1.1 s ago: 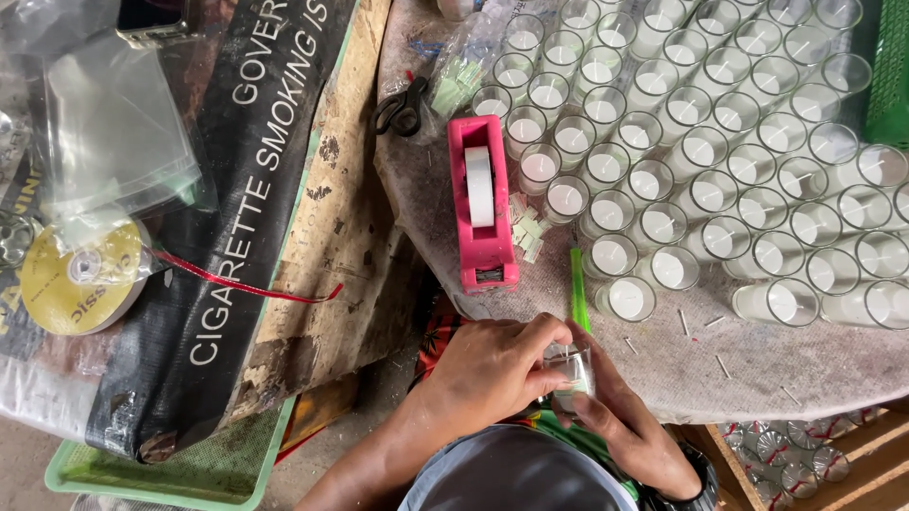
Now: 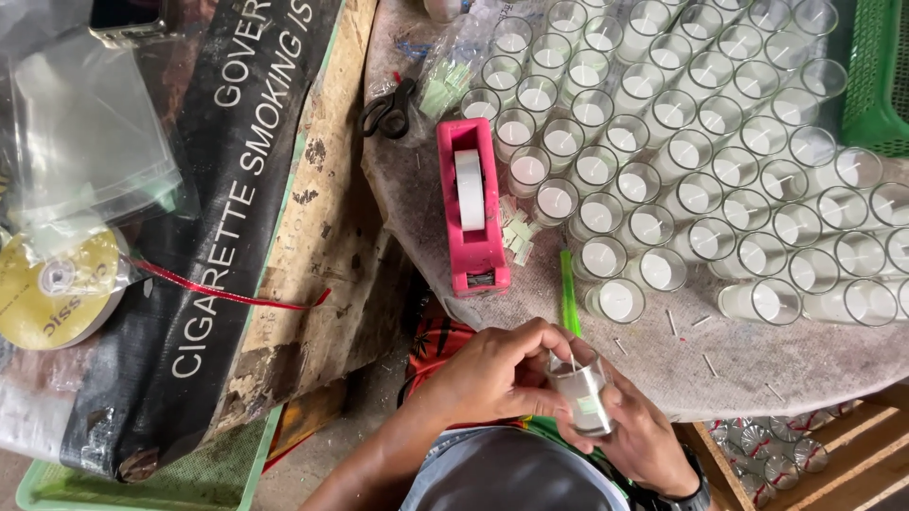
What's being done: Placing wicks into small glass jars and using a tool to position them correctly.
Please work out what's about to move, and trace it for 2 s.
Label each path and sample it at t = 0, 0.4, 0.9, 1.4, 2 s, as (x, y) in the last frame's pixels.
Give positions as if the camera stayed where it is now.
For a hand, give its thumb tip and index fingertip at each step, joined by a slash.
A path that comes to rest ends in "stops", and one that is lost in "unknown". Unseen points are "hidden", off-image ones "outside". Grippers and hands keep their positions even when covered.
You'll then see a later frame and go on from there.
small glass jar with white candle: (581, 393) (574, 386) (589, 389) (623, 410) (672, 225)
left hand: (568, 414)/(560, 357) (568, 412)/(564, 347) (580, 416)/(553, 366) (626, 447)/(607, 382) (637, 239)/(693, 181)
right hand: (606, 388)/(571, 341) (594, 395)/(570, 325) (598, 375)/(580, 327) (660, 379)/(584, 339) (786, 400)/(762, 341)

